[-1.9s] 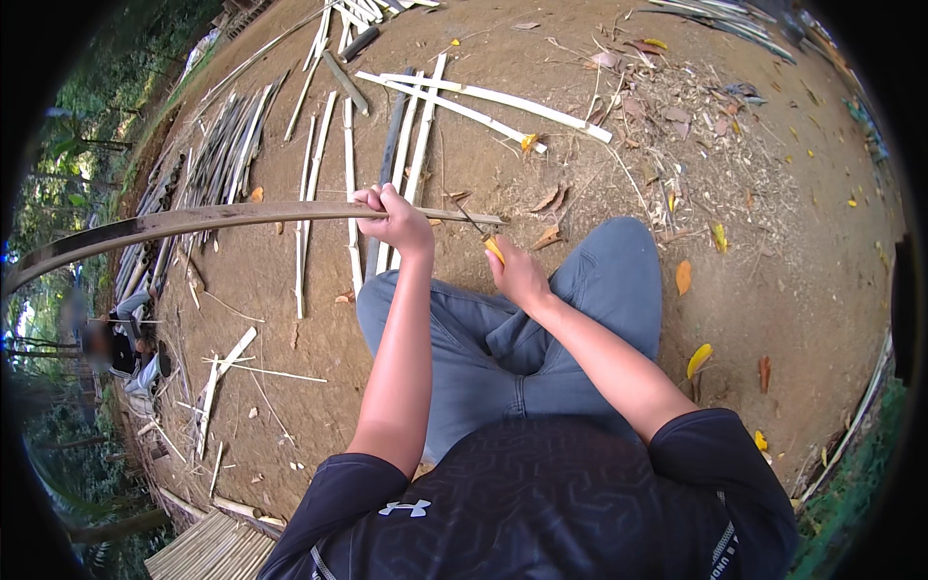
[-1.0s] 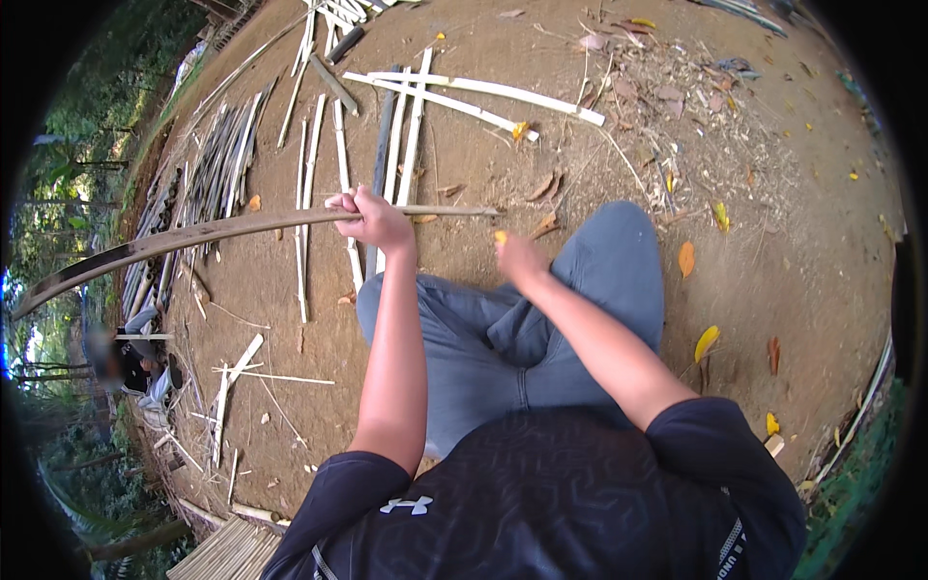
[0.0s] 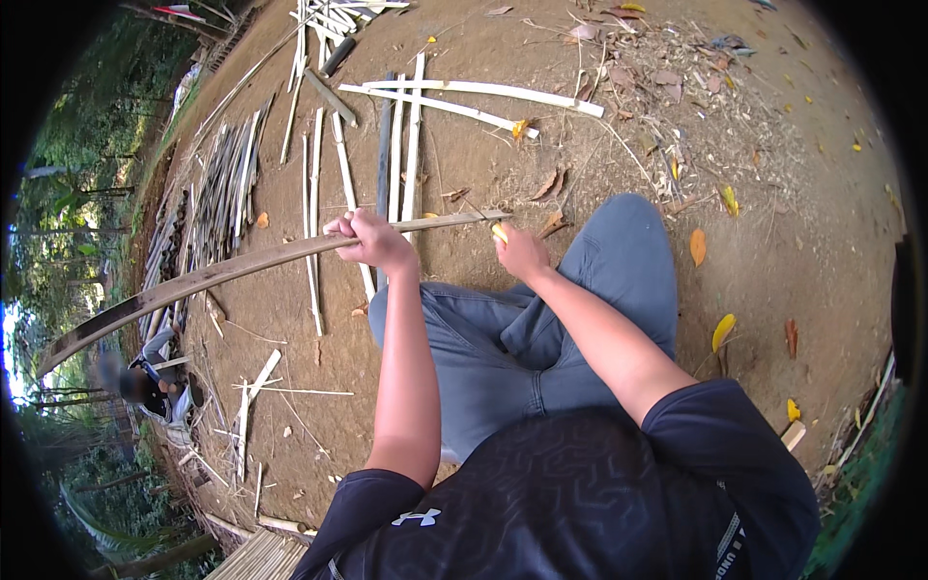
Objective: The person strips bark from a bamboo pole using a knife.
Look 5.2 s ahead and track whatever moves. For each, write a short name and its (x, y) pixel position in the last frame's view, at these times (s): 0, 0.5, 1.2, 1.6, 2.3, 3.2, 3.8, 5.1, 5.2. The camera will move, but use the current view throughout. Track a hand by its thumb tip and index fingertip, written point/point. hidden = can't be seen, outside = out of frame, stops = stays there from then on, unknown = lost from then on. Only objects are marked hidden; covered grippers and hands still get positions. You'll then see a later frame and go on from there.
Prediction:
long split bamboo strip with dark bark: (276, 255) (276, 250) (275, 258) (265, 253) (280, 257) (282, 259) (277, 261) (271, 294) (272, 294)
knife with yellow handle: (494, 228) (512, 220) (509, 229) (495, 221) (513, 229) (513, 232) (512, 230) (503, 231) (510, 237)
left hand: (353, 209)/(340, 218) (344, 215)/(335, 225) (349, 210)/(338, 219) (348, 206)/(343, 225) (363, 209)/(352, 225) (361, 212)/(350, 226) (358, 211)/(346, 228) (316, 255)/(310, 265) (315, 258)/(307, 267)
right hand: (501, 239)/(505, 234) (513, 231)/(518, 229) (516, 233)/(521, 230) (501, 235)/(508, 234) (514, 242)/(523, 238) (516, 248)/(521, 244) (521, 242)/(521, 242) (506, 240)/(518, 237) (510, 241)/(523, 242)

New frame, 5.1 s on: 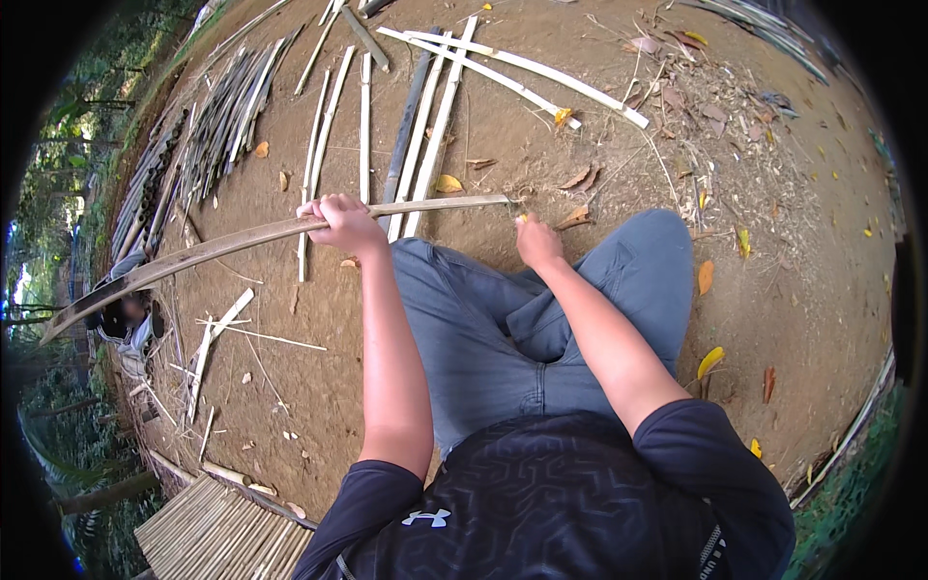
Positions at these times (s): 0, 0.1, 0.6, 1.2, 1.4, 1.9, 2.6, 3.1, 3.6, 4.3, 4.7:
long split bamboo strip with dark bark: (268, 232) (269, 232) (273, 220) (281, 253) (285, 269) (289, 274) (300, 271) (297, 272) (295, 238) (305, 190) (316, 176)
knife with yellow handle: (521, 216) (524, 224) (519, 220) (522, 219) (520, 224) (520, 223) (536, 211) (513, 212) (476, 219) (495, 198) (522, 202)
left hand: (330, 197)/(320, 207) (327, 201)/(316, 208) (334, 188)/(323, 197) (314, 227)/(307, 237) (313, 242)/(304, 247) (318, 248)/(312, 257) (320, 248)/(317, 252) (321, 244)/(322, 258) (308, 198)/(319, 225) (320, 146)/(317, 174) (331, 136)/(319, 168)
right hand: (521, 226)/(533, 226) (524, 228)/(535, 232) (515, 226)/(525, 230) (529, 230)/(535, 230) (526, 234)/(531, 236) (523, 226)/(537, 227) (534, 219)/(546, 221) (512, 219)/(527, 217) (475, 226)/(489, 226) (492, 203)/(503, 206) (521, 213)/(528, 215)

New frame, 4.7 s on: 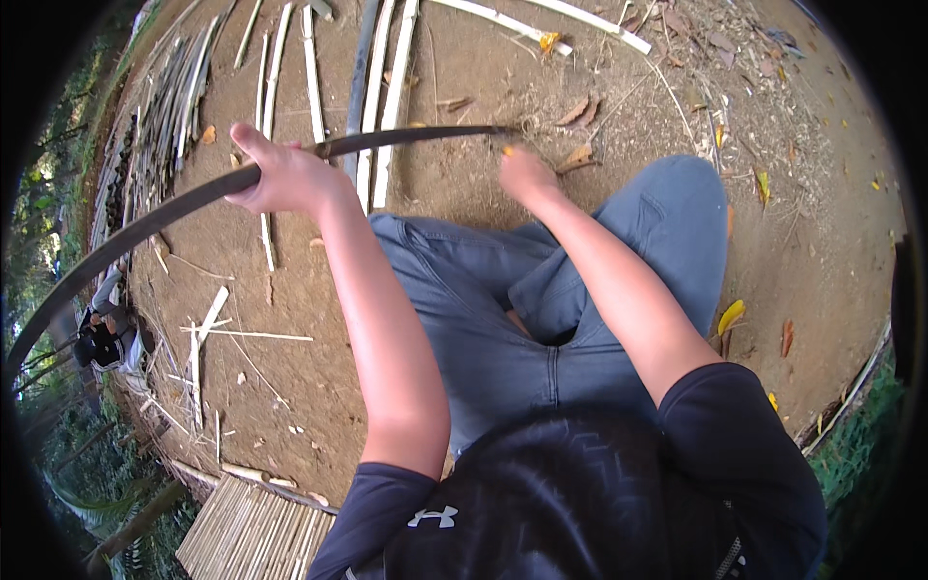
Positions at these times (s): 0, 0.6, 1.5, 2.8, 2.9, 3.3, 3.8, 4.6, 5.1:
long split bamboo strip with dark bark: (235, 181) (232, 200) (156, 210) (116, 204) (111, 207) (109, 189) (138, 116) (154, 110) (143, 122)
knife with yellow handle: (506, 148) (490, 149) (469, 152) (413, 141) (383, 137) (394, 128) (445, 116) (484, 141) (464, 128)
left hand: (236, 128)/(241, 166) (229, 148)/(229, 181) (185, 162)/(195, 152) (187, 124)/(199, 141) (185, 123)/(199, 139) (193, 110)/(207, 131) (228, 60)/(238, 91) (213, 48)/(222, 75) (216, 50)/(213, 85)
right hand: (507, 161)/(515, 161) (491, 161)/(502, 163) (472, 164)/(490, 169) (415, 157)/(443, 173) (389, 160)/(422, 170) (403, 151)/(437, 162) (455, 136)/(485, 140) (485, 164)/(508, 170) (462, 148)/(485, 157)

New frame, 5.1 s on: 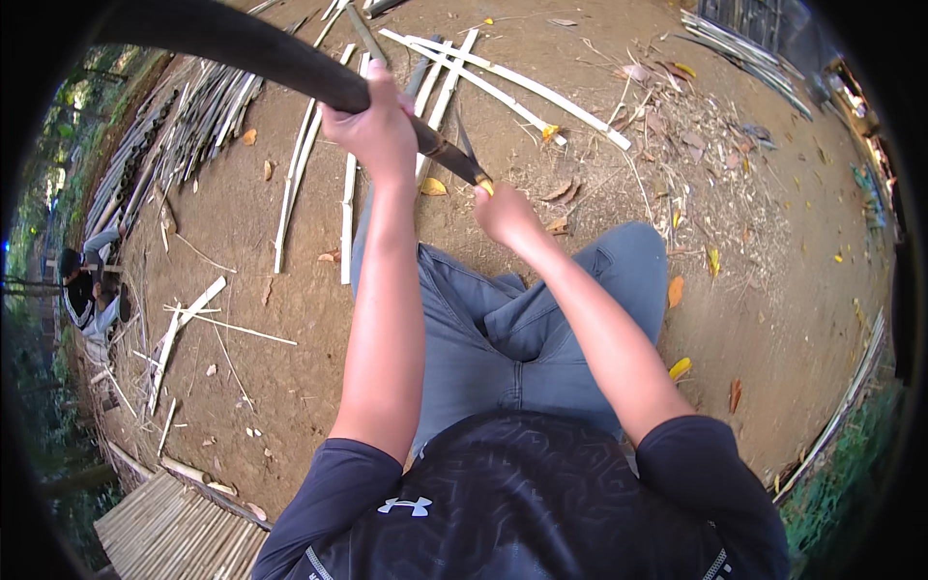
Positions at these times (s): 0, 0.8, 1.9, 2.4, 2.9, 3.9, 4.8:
long split bamboo strip with dark bark: (312, 75) (285, 110) (319, 134) (327, 128) (321, 136) (278, 113) (279, 111)
knife with yellow handle: (483, 181) (495, 194) (475, 198) (497, 208) (510, 212) (461, 177) (437, 172)
left hand: (380, 63)/(364, 82) (318, 90)/(306, 109) (291, 100)/(275, 113) (299, 94)/(283, 105) (287, 103)/(274, 118) (330, 89)/(317, 105) (328, 87)/(315, 99)
right hand: (479, 194)/(492, 207) (488, 198)/(497, 208) (479, 207)/(483, 211) (492, 220)/(493, 225) (506, 228)/(505, 231) (453, 190)/(463, 207) (441, 184)/(456, 191)

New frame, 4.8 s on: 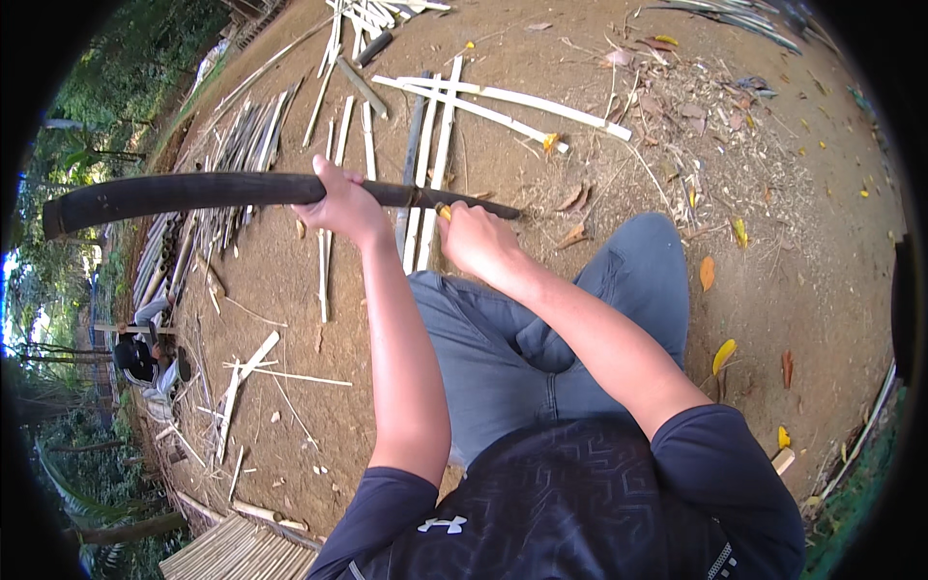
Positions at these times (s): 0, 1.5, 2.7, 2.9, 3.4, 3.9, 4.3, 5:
long split bamboo strip with dark bark: (283, 188) (282, 182) (282, 217) (282, 218) (326, 224) (328, 210) (331, 213) (331, 237)
knife with yellow handle: (441, 209) (462, 202) (454, 222) (466, 225) (481, 231) (510, 232) (514, 226) (484, 224)
left hand: (318, 159)/(311, 171) (338, 153)/(332, 168) (310, 187)/(304, 203) (308, 192)/(303, 210) (294, 208)/(289, 220) (291, 190)/(286, 204) (289, 195)/(285, 205) (278, 222)/(281, 233)
right hand: (446, 220)/(463, 223) (459, 210)/(473, 228) (458, 233)/(471, 236) (468, 237)/(478, 240) (484, 246)/(486, 250) (505, 244)/(510, 248) (511, 242)/(514, 247) (499, 233)/(502, 234)

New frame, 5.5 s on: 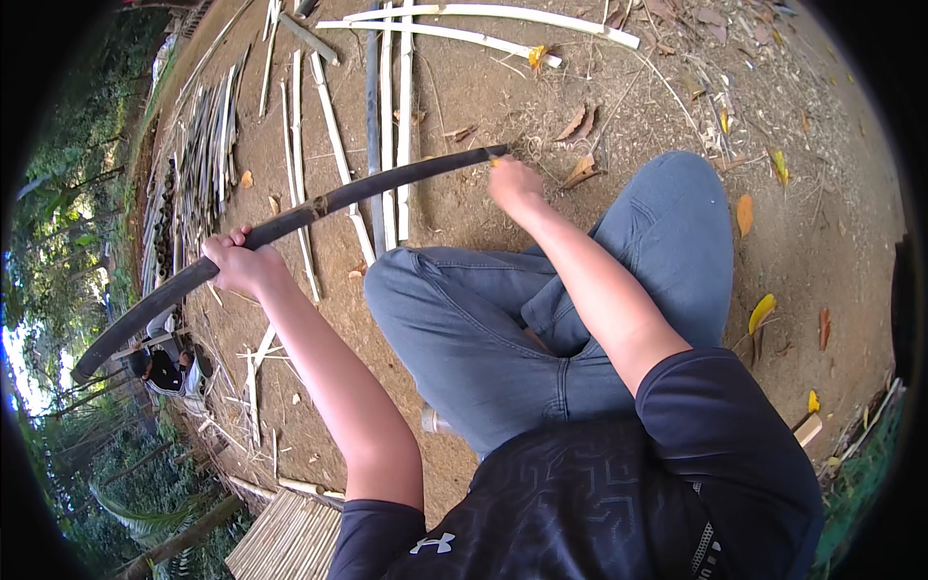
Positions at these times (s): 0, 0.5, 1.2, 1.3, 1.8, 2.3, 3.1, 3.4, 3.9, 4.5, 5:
long split bamboo strip with dark bark: (276, 228) (273, 243) (239, 300) (239, 302) (237, 303) (234, 300) (231, 303) (231, 301) (231, 288) (232, 282) (226, 279)
knife with yellow handle: (494, 161) (515, 161) (441, 219) (442, 220) (415, 224) (436, 219) (450, 215) (448, 212) (445, 199) (483, 182) (506, 172)
left hand: (213, 231)/(219, 247) (225, 247)/(226, 262) (259, 262)/(263, 247) (259, 263)/(264, 247) (261, 261)/(264, 249) (278, 245)/(277, 239) (278, 243)/(279, 238) (278, 245)/(278, 242) (262, 240)/(264, 236) (258, 240)/(261, 236) (250, 236)/(257, 235)
right hand: (505, 175)/(508, 172) (517, 172)/(525, 177) (449, 233)/(468, 228) (447, 233)/(467, 227) (422, 239)/(443, 230) (442, 233)/(463, 228) (458, 232)/(480, 224) (454, 233)/(477, 226) (458, 210)/(478, 208) (485, 195)/(499, 195) (504, 185)/(514, 184)

